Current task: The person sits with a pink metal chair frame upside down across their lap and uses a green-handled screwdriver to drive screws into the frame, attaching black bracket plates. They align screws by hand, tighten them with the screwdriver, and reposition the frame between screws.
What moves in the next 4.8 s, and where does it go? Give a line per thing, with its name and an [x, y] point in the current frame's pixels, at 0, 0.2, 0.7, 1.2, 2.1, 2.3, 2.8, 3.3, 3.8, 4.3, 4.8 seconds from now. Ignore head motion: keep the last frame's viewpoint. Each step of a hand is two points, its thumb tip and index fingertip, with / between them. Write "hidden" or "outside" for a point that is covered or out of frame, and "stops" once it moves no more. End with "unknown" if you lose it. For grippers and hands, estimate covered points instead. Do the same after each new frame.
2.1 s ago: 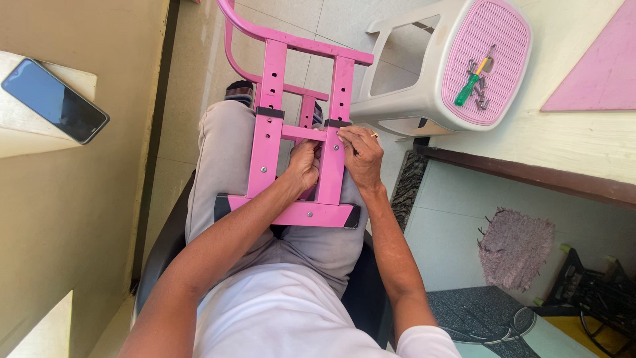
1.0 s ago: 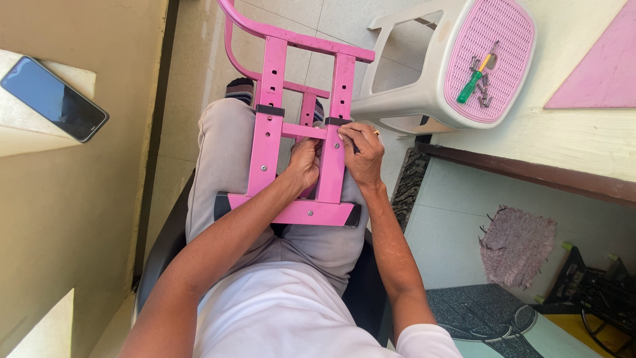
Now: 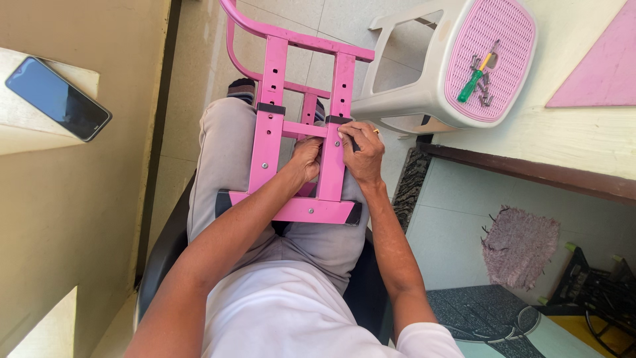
right hand: [339, 131]/[340, 127] [340, 132]/[340, 128] [341, 133]/[343, 128] [341, 134]/[342, 129] [341, 132]/[342, 128] [342, 132]/[342, 127] [337, 130]/[338, 122] [328, 124]/[340, 126] [334, 131]/[339, 123] [334, 129]/[340, 124] [325, 118]/[336, 126]

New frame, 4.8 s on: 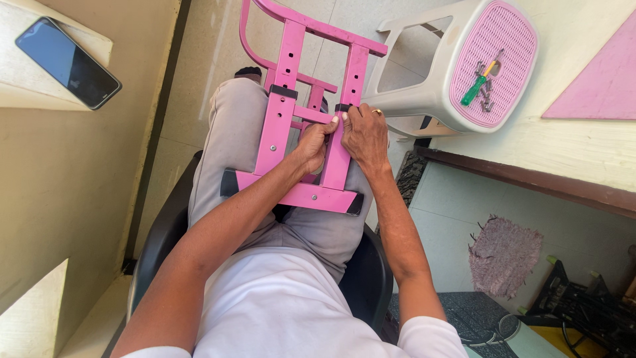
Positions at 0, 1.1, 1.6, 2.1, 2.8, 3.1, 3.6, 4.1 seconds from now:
green-handled screwdriver: [483, 78] [483, 78] [483, 78] [490, 73] [529, 86] [404, 114] [390, 119] [390, 117]
right hand: [339, 107]/[350, 116] [342, 111]/[351, 113] [370, 106]/[374, 107] [466, 88]/[490, 92] [565, 107]/[560, 99] [432, 113]/[432, 97] [406, 121]/[411, 105] [399, 113]/[422, 97]

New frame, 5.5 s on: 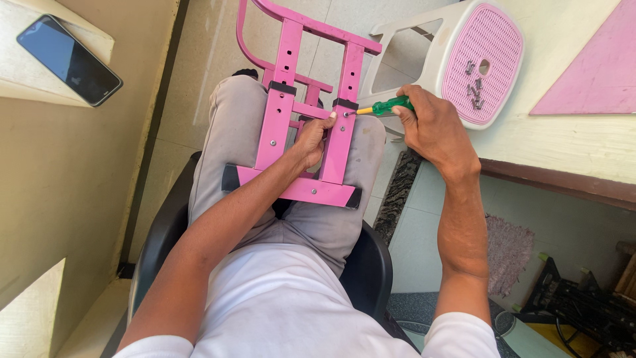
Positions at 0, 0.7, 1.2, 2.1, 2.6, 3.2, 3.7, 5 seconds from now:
right hand: [392, 108]/[402, 96] [386, 110]/[386, 97] [381, 107]/[395, 92] [397, 110]/[389, 95] [389, 108]/[396, 89] [383, 109]/[402, 100] [394, 111]/[396, 96] [380, 107]/[406, 102]

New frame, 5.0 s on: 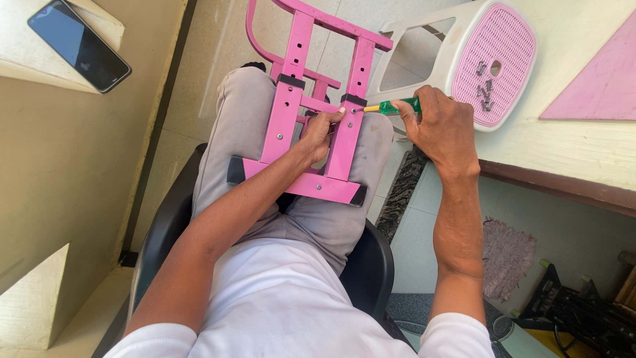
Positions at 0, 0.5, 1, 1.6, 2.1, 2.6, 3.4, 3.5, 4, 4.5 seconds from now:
green-handled screwdriver: [384, 107] [381, 105] [382, 106] [384, 108] [383, 109] [383, 107] [383, 110] [383, 110] [380, 109] [466, 106]
right hand: [391, 105]/[418, 102] [400, 110]/[404, 92] [393, 102]/[412, 98] [400, 114]/[409, 98] [394, 105]/[411, 102] [391, 105]/[411, 101] [391, 117]/[403, 105] [390, 112]/[405, 106] [383, 103]/[402, 109] [507, 103]/[485, 92]

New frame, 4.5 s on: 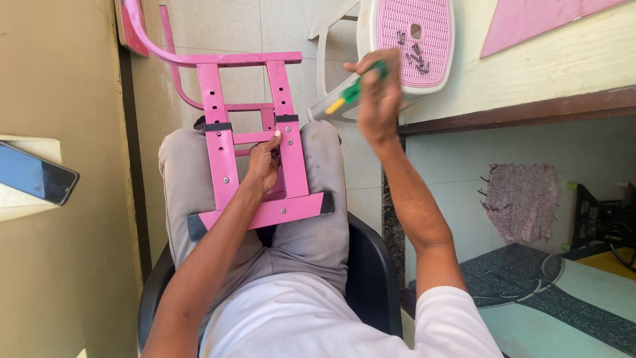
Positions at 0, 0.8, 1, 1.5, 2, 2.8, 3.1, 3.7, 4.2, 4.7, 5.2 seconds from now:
green-handled screwdriver: [348, 95] [411, 31] [410, 30] [346, 95] [306, 142] [316, 142] [312, 146] [301, 162] [307, 154] [315, 165] [300, 198]
small silver screw: hidden hidden hidden hidden hidden [290, 141] [288, 141] [281, 141] [285, 142] [278, 147] hidden
left hand: [278, 132]/[282, 134] [268, 135]/[271, 157] [271, 132]/[272, 157] [285, 137]/[284, 142] [284, 144]/[282, 129] [283, 142]/[284, 132] [282, 141]/[286, 133] [276, 140]/[286, 141] [280, 141]/[286, 137] [263, 135]/[275, 146] [190, 94]/[201, 104]
right hand: [374, 80]/[362, 75] [407, 25]/[410, 31] [405, 28]/[410, 32] [331, 92]/[334, 87] [284, 141]/[287, 134] [293, 138]/[291, 139] [286, 144]/[290, 138] [284, 152]/[281, 139] [288, 146]/[288, 138] [292, 155]/[280, 147] [270, 194]/[271, 187]

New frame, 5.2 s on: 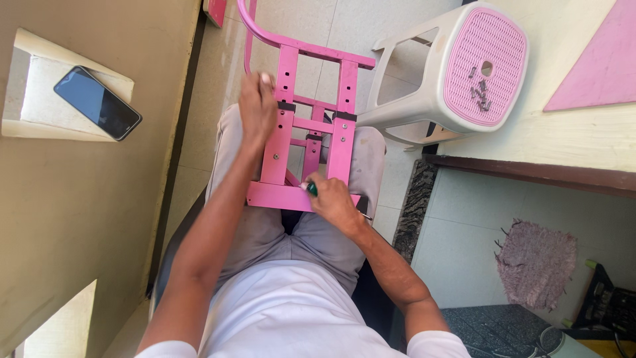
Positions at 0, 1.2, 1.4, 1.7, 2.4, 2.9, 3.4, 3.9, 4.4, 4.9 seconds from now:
green-handled screwdriver: [333, 199] [334, 208] [335, 208] [336, 201] [312, 148] stops
small silver screw: hidden [300, 192] [301, 191] [304, 183] [278, 128] stops
left hand: [263, 75]/[268, 88] [292, 57]/[292, 75] stops
right hand: [306, 187]/[308, 181] [314, 203]/[308, 188] [313, 202]/[309, 189] [309, 188]/[310, 181] [283, 133]/[284, 123] [276, 135]/[275, 127] [275, 134]/[277, 124] [278, 135]/[280, 127] stops

